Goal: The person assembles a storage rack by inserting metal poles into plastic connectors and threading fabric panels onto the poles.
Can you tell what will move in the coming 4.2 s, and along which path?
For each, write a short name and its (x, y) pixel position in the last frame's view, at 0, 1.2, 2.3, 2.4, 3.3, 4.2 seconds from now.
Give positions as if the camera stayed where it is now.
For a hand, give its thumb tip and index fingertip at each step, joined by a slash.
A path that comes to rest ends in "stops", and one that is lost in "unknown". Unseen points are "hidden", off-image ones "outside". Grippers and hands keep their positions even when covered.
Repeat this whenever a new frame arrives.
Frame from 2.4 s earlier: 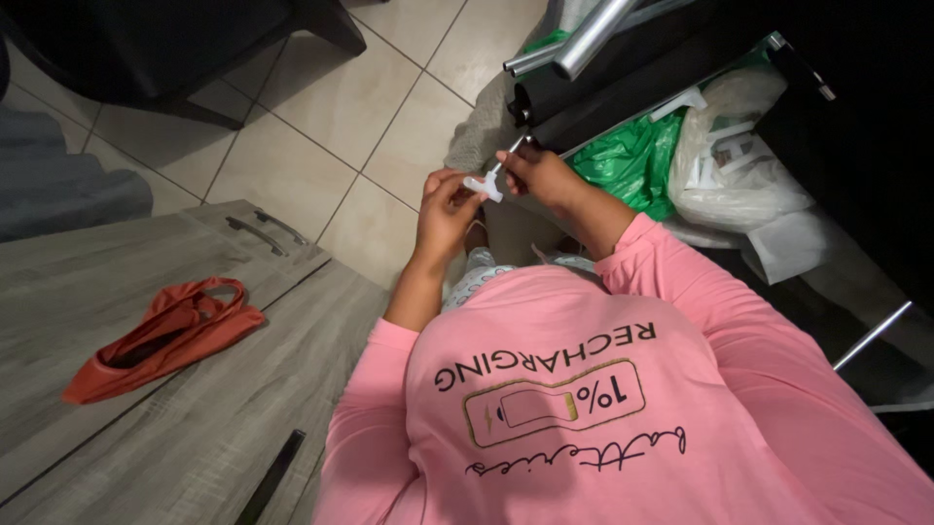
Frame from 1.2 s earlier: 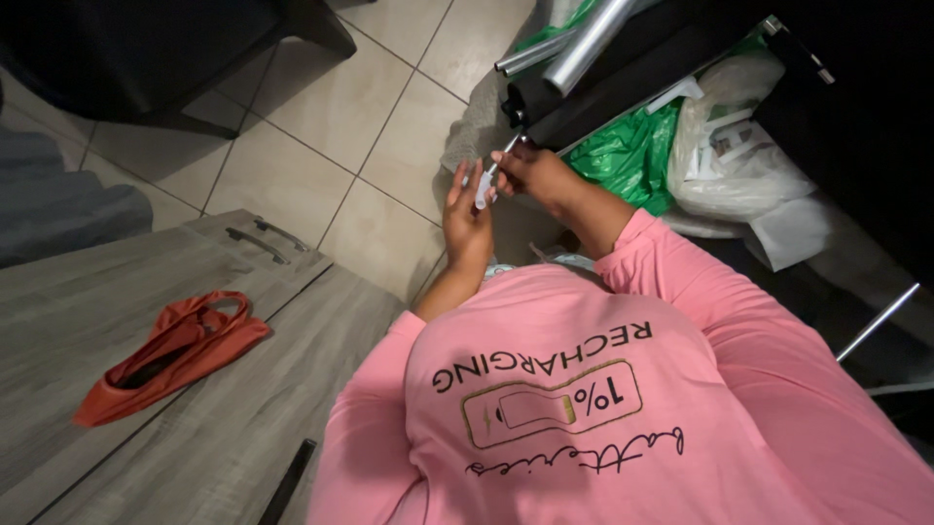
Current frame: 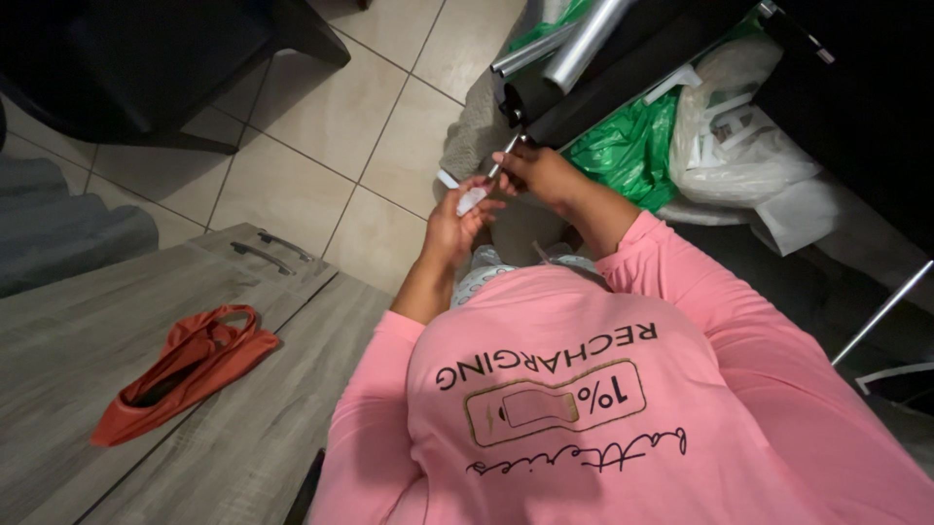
white plastic multi-way connector: (468, 197) (476, 192) (481, 191) (484, 190) (481, 187) (490, 189)
left hand: (458, 186)/(484, 179) (478, 189)/(486, 162) (489, 188)/(486, 158) (491, 190)/(486, 157) (496, 197)/(492, 160) (504, 192)/(504, 165)

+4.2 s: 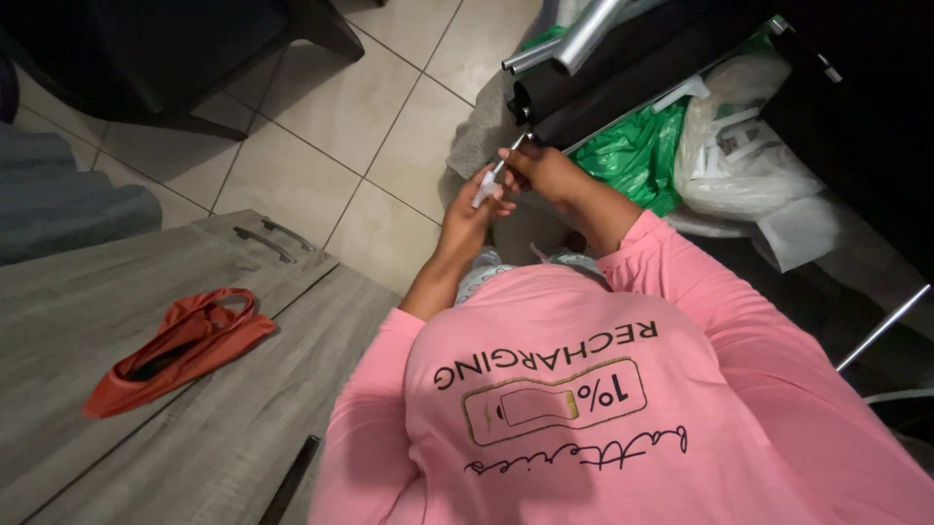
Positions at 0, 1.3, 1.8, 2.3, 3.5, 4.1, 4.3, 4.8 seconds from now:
left hand: (499, 191)/(501, 165) (498, 188)/(488, 163) (505, 201)/(489, 162) (489, 192)/(488, 165) (473, 164)/(506, 161) (507, 192)/(500, 169) (486, 202)/(492, 170) (497, 204)/(502, 187)
right hand: (504, 153)/(505, 169) (499, 152)/(506, 171) (503, 157)/(502, 173) (506, 178)/(499, 185) (524, 177)/(516, 175) (511, 159)/(506, 165) stops

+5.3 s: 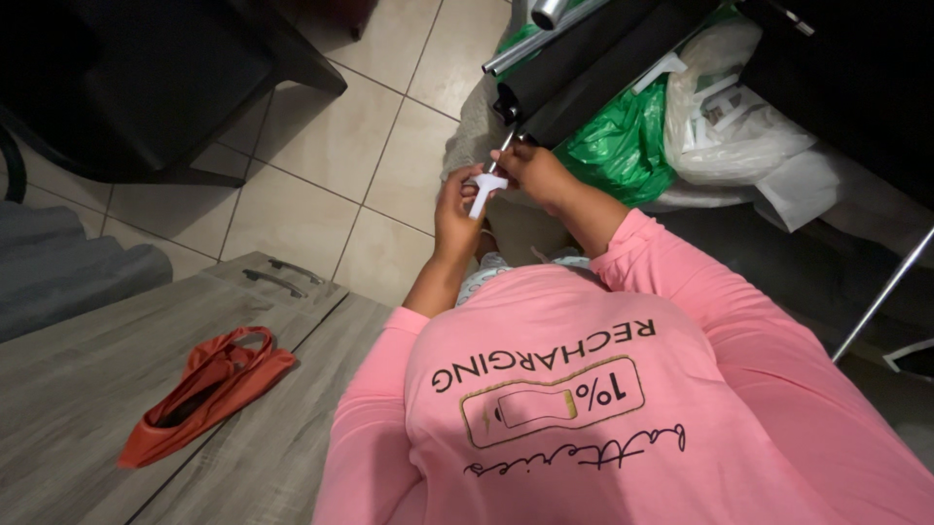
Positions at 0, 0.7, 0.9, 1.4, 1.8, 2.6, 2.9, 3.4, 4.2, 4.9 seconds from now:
left hand: (487, 195)/(479, 167) (509, 210)/(484, 161) (491, 188)/(486, 160) (491, 194)/(473, 173) (483, 193)/(476, 172) (489, 192)/(477, 175) (489, 191)/(481, 182) (492, 188)/(492, 172) (495, 188)/(488, 167) (491, 179)/(500, 168)

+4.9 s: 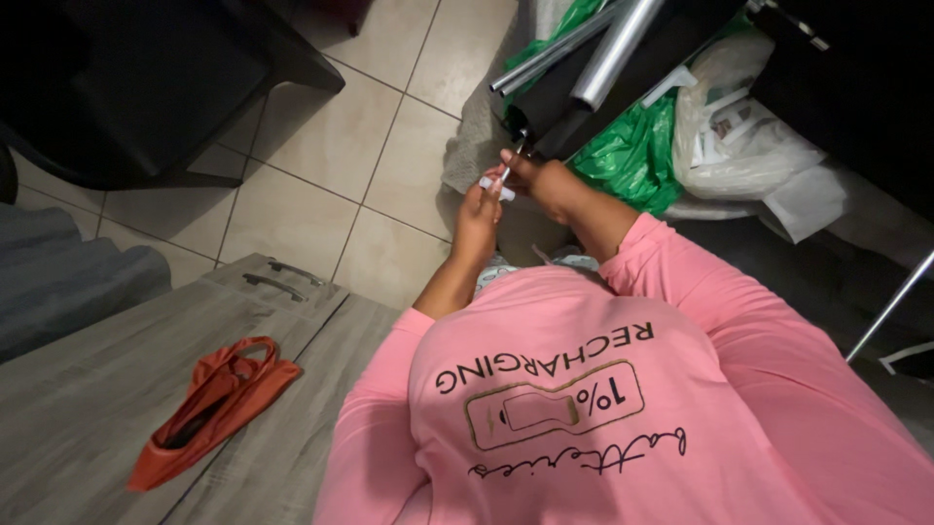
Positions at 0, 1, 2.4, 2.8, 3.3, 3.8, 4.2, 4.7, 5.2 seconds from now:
white plastic multi-way connector: (496, 187) (464, 199) hidden hidden hidden hidden hidden hidden hidden
small white plastic connector: hidden hidden hidden hidden hidden (778, 120) (735, 130) (629, 166) (472, 168)
left hand: (498, 181)/(505, 170) (478, 192)/(467, 181) (742, 130)/(775, 105) (738, 171)/(769, 143) (708, 134)/(718, 96) (742, 134)/(755, 101) (720, 149)/(722, 105) (634, 182)/(624, 147) (482, 167)/(474, 153)
right hand: (509, 154)/(498, 175) (513, 145)/(503, 161) (804, 100)/(821, 72) (785, 124)/(790, 98) (795, 133)/(792, 121) (796, 129)/(813, 111) (755, 141)/(765, 123) (641, 168)/(642, 148) (546, 183)/(547, 173)

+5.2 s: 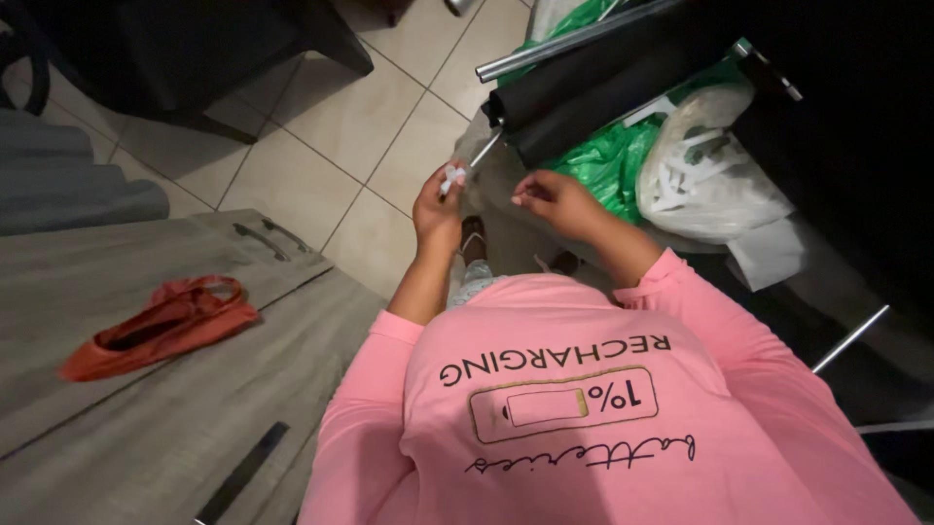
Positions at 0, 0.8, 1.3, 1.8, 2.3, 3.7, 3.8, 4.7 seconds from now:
small white plastic connector: (452, 178) (465, 181) (465, 188) (464, 185) (466, 189) (475, 206) (468, 204) (698, 190)
thin silver metal pole: (486, 147) (490, 156) (483, 158) (484, 156) (488, 156) (496, 168) (500, 164) (521, 164)
left hand: (462, 178)/(457, 165) (464, 185)/(475, 177) (472, 191)/(472, 177) (468, 190)/(466, 173) (478, 202)/(477, 167) (475, 193)/(482, 203) (476, 206)/(474, 200) (629, 213)/(647, 199)
right hand: (517, 204)/(520, 195) (488, 166)/(483, 178) (482, 169)/(477, 178) (482, 169)/(478, 179) (486, 169)/(478, 180) (485, 173)/(484, 188) (486, 170)/(487, 188) (682, 200)/(695, 182)

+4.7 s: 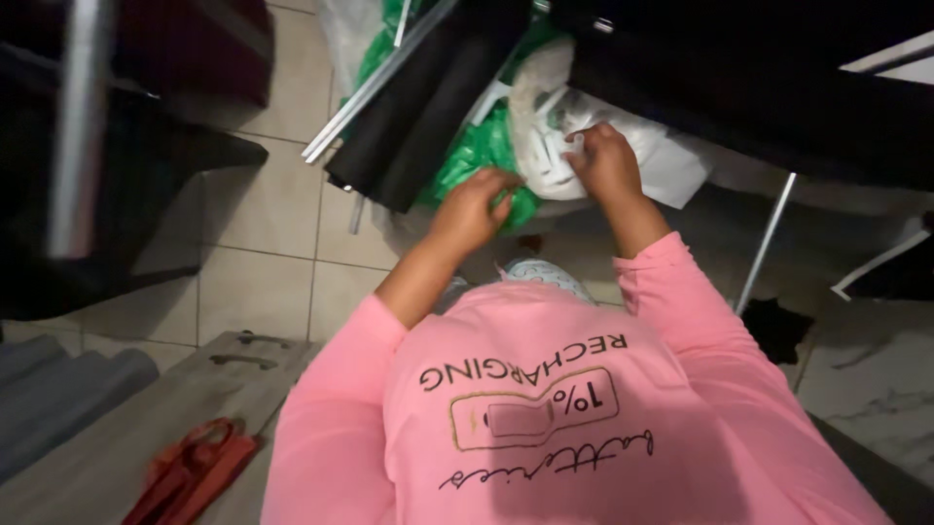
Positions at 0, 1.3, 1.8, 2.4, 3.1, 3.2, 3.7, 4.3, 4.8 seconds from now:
white plastic tube connector: hidden hidden (520, 120) (543, 134) (528, 136) (529, 128) (542, 168) (546, 163) (533, 141)
handful of white plastic connectors: hidden hidden (602, 168) (605, 113) (584, 123) (573, 126) (582, 123) (580, 119) (614, 109)
left hand: (508, 202)/(517, 183) (520, 145)/(517, 127) (523, 147)/(508, 122) (541, 152)/(527, 127) (524, 151)/(514, 137) (526, 146)/(518, 125) (545, 179)/(537, 162) (545, 174)/(538, 160) (534, 153)/(525, 141)
right hand: (567, 159)/(570, 139) (582, 169)/(576, 136) (596, 184)/(597, 161) (605, 124)/(609, 102) (591, 136)/(582, 119) (591, 140)/(578, 121) (588, 140)/(587, 119) (575, 131)/(575, 111) (607, 122)/(617, 94)

